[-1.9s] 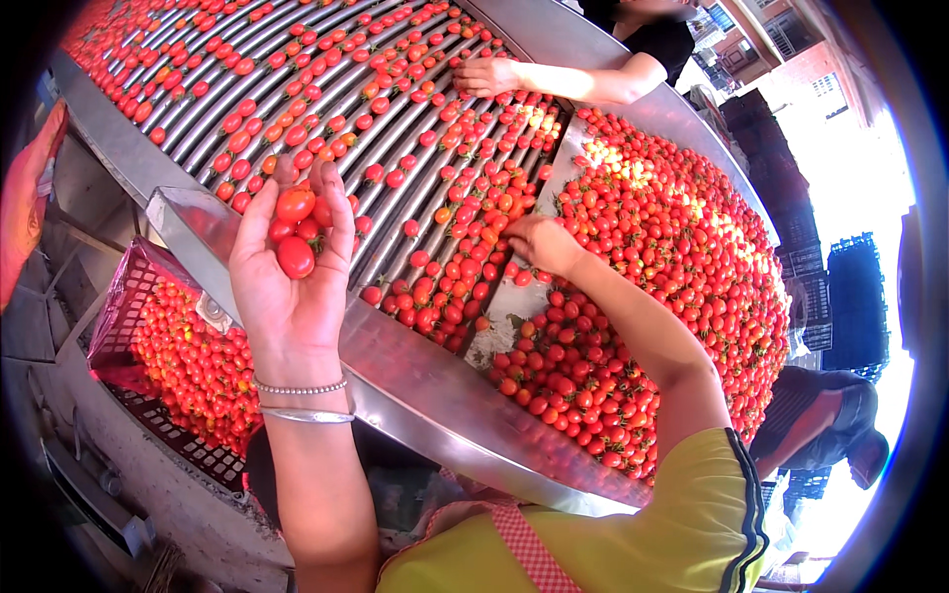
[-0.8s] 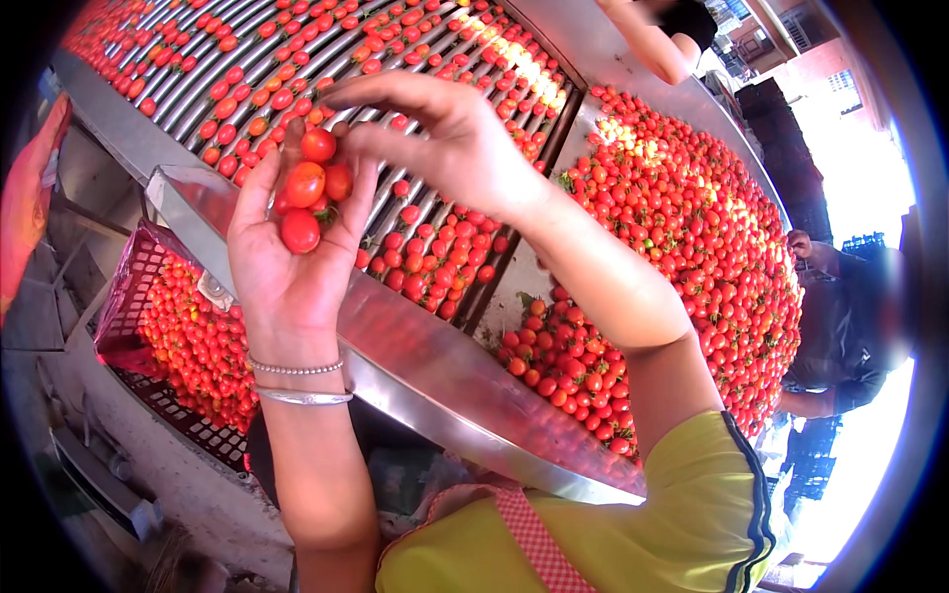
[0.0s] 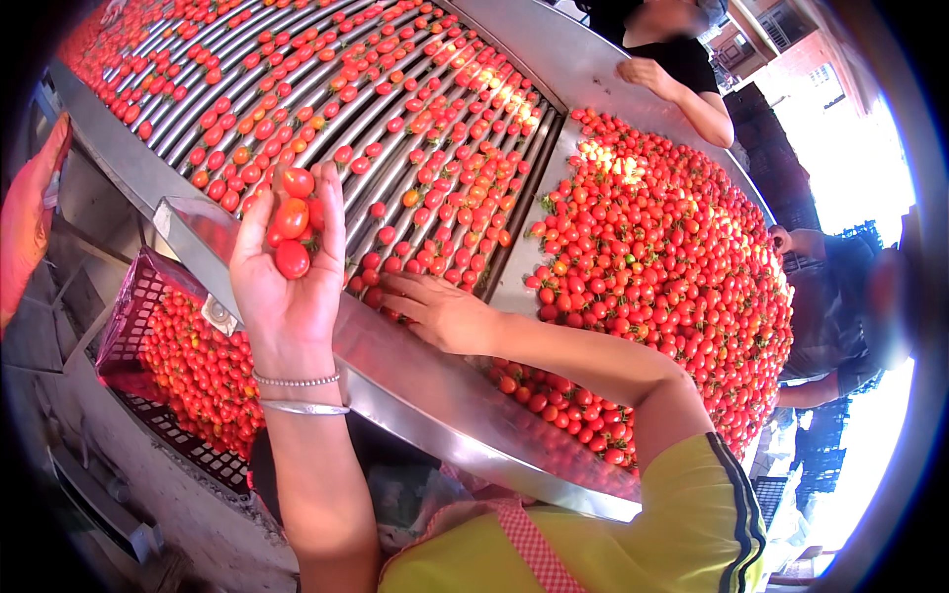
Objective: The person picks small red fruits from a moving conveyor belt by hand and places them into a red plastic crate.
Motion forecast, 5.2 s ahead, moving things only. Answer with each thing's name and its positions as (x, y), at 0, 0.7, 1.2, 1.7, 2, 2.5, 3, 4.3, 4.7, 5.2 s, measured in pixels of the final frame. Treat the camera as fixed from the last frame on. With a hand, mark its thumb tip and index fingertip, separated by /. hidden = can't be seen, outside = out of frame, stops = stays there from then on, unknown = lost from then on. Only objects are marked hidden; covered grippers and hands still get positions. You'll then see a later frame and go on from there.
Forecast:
handful of red cherry tomatoes: (295, 222) (294, 222) (290, 221) (297, 238) (302, 230) (297, 240) (180, 289) hidden hidden hidden
left hand: (264, 194)/(295, 168) (265, 195)/(283, 168) (260, 198)/(282, 168) (262, 219)/(274, 183) (270, 210)/(282, 176) (267, 211)/(291, 181) (155, 283)/(172, 248) (382, 210)/(380, 206) (415, 182)/(411, 154) (185, 340)/(174, 325)
right hand: (417, 322)/(400, 298) (469, 218)/(470, 177) (522, 143)/(526, 130) (509, 122)/(503, 106) (512, 124)/(509, 114) (340, 196)/(318, 168) (617, 311)/(617, 272) (697, 410)/(701, 386) (691, 410)/(694, 387) (675, 406)/(678, 386)

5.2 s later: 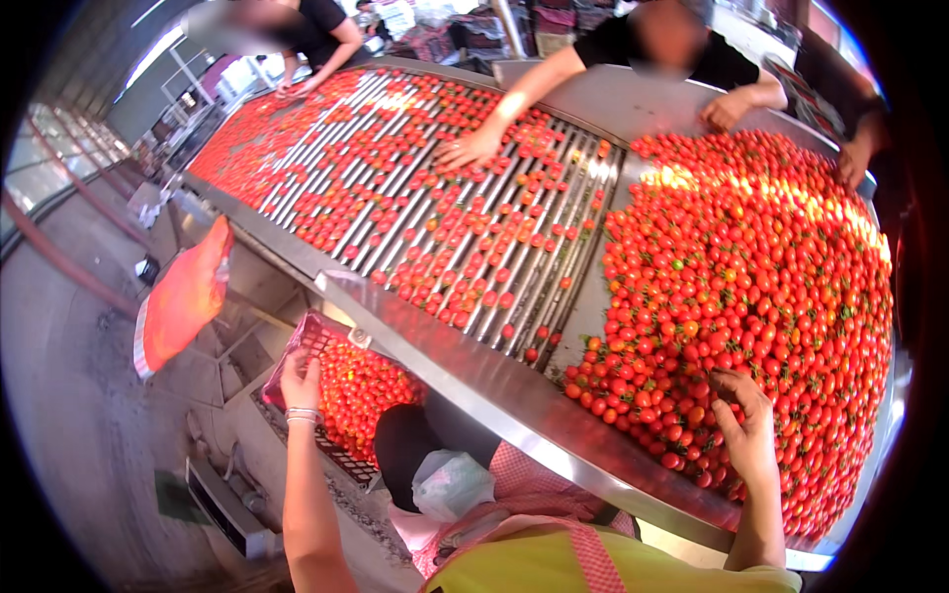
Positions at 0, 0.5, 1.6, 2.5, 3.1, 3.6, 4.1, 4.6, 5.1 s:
dark blemished cherry tomato: hidden hidden hidden hidden hidden (433, 227) (370, 244) hidden hidden
left hand: (314, 360)/(307, 349) (344, 319)/(322, 303) (383, 273)/(368, 257) (387, 278)/(374, 264) (395, 277)/(387, 266) (408, 265)/(401, 260) (404, 273)/(386, 269) (388, 276)/(383, 268) (388, 275)/(382, 268)
right hand: (721, 407)/(722, 383) (719, 404)/(720, 382) (629, 415)/(622, 357) (567, 301)/(560, 292) (555, 318)/(555, 304) (437, 235)/(435, 221) (376, 251)/(372, 246) (570, 366)/(554, 356) (537, 341)/(512, 319)

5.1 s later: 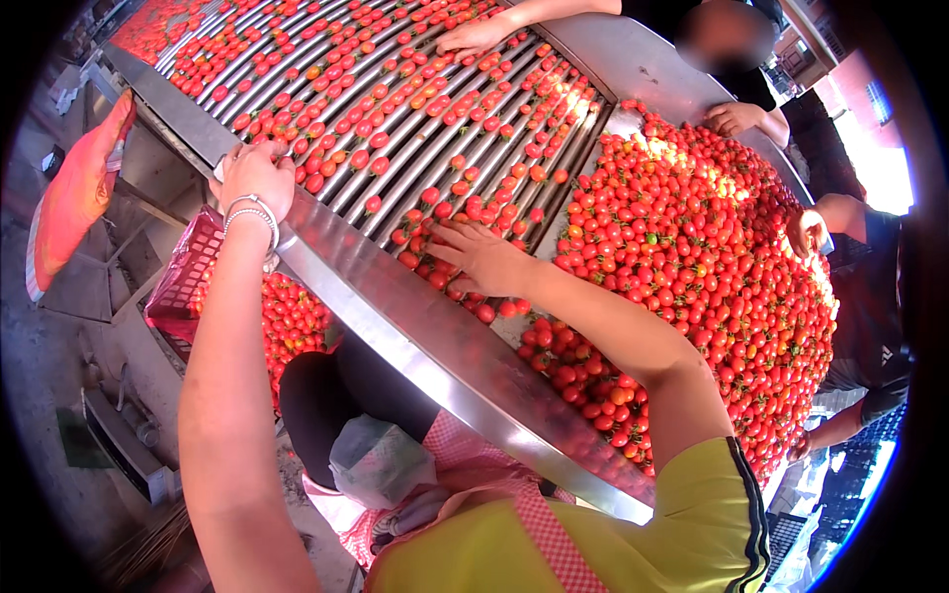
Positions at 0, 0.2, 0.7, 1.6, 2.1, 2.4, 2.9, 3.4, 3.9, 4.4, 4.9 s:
red cherry tomato: hidden hidden hidden hidden hidden hidden hidden hidden hidden (464, 135) (294, 125)
left hand: (284, 162)/(278, 151) (286, 162)/(279, 151) (287, 163)/(282, 157) (301, 173)/(293, 162) (308, 170)/(302, 161) (309, 154)/(297, 143) (307, 165)/(305, 160) (303, 168)/(301, 159) (305, 171)/(303, 164) (310, 171)/(307, 166) (319, 166)/(310, 154)
right hand: (456, 276)/(431, 243) (488, 232)/(473, 191) (461, 298)/(437, 279) (491, 236)/(477, 223) (365, 144)/(364, 133) (200, 153)/(201, 160) (483, 254)/(477, 223) (578, 312)/(582, 258) (498, 201)/(494, 184) (449, 143)/(454, 137) (278, 107)/(270, 96)

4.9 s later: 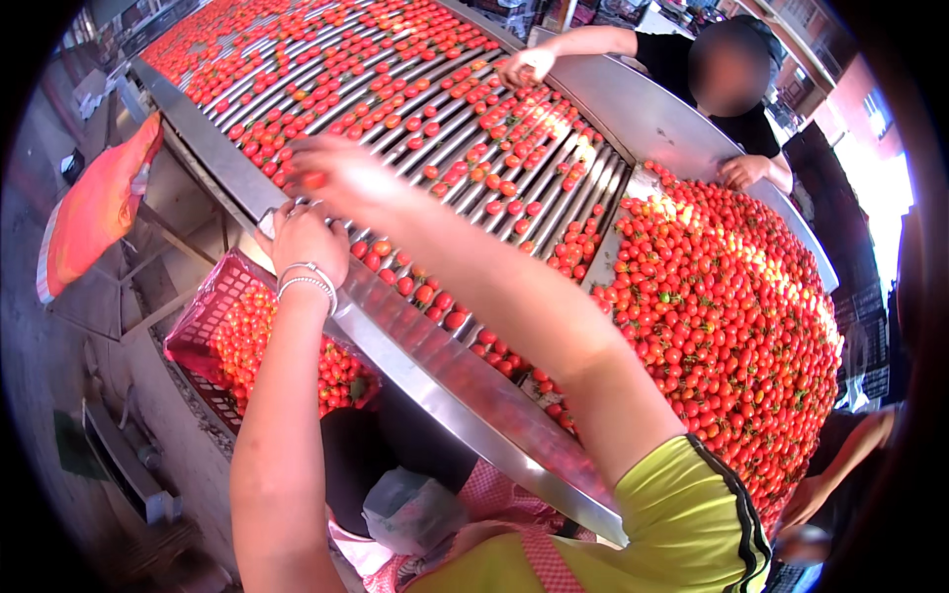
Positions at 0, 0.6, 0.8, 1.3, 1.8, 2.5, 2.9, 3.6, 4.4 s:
red cherry tomato: hidden hidden hidden hidden hidden (466, 211) (186, 299) hidden hidden
left hand: (336, 222)/(326, 208) (323, 232)/(319, 221) (323, 231)/(321, 223) (322, 232)/(320, 224) (325, 228)/(323, 223) (327, 232)/(323, 225) (321, 234)/(302, 216) (342, 235)/(340, 231) (333, 224)/(330, 221)
right hand: (297, 160)/(289, 146) (490, 359)/(465, 337) (534, 349)/(517, 331) (520, 303)/(513, 262) (541, 247)/(536, 231) (473, 212)/(464, 202) (212, 254)/(204, 214) (432, 139)/(425, 121) (331, 176)/(325, 155)

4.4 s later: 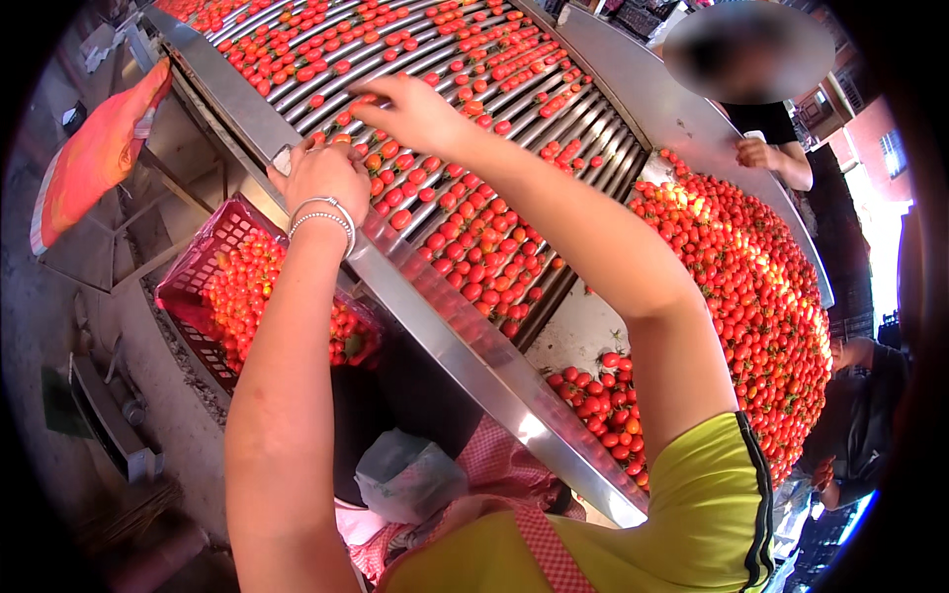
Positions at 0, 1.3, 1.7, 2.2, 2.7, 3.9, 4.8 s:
red cherry tomato: hidden hidden (451, 186) (327, 111) hidden hidden hidden
small bunch of orange-red cherry tomatoes: hidden hidden hidden hidden hidden (478, 182) (445, 250)
right hand: (358, 114)/(352, 94) (459, 236)/(445, 221) (468, 182)/(462, 175) (329, 139)/(336, 104) (540, 182)/(553, 165) (478, 190)/(477, 176) (444, 260)/(452, 246)

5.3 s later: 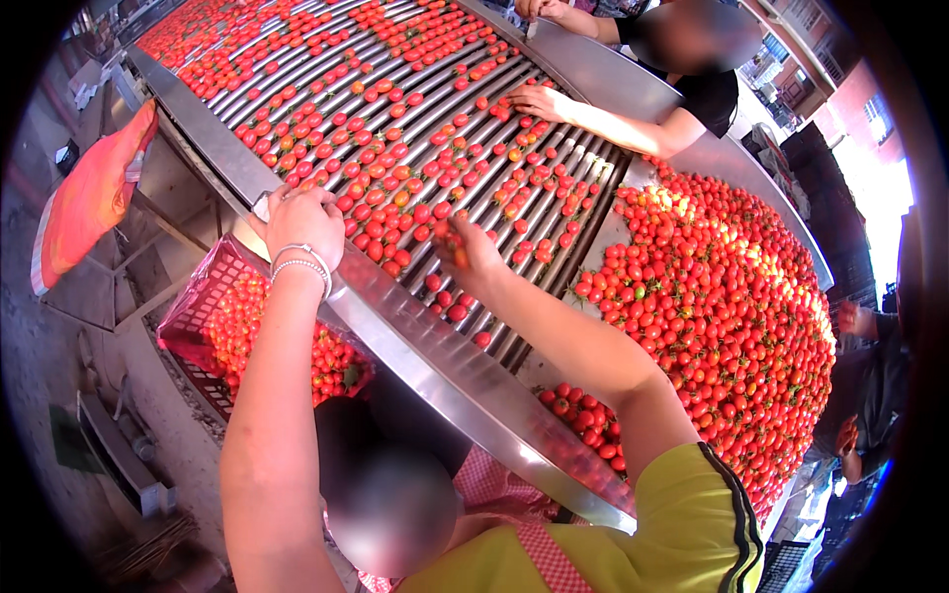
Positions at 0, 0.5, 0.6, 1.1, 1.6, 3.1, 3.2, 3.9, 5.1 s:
pair of red cherry tomatoes: hidden hidden hidden hidden hidden (517, 321) (524, 312) (545, 294) (330, 247)
left hand: (331, 211)/(331, 208) (318, 213)/(311, 209) (344, 207)/(340, 199) (341, 210)/(340, 204) (338, 211)/(336, 207) (356, 224)/(354, 218) (356, 224)/(353, 219) (360, 231)/(359, 223) (363, 235)/(349, 216)
right hand: (437, 223)/(431, 237) (226, 205)/(245, 165) (321, 193)/(330, 151) (527, 326)/(529, 292) (610, 343)/(614, 307) (516, 332)/(514, 316) (521, 323)/(520, 308) (546, 284)/(534, 273) (318, 231)/(304, 233)

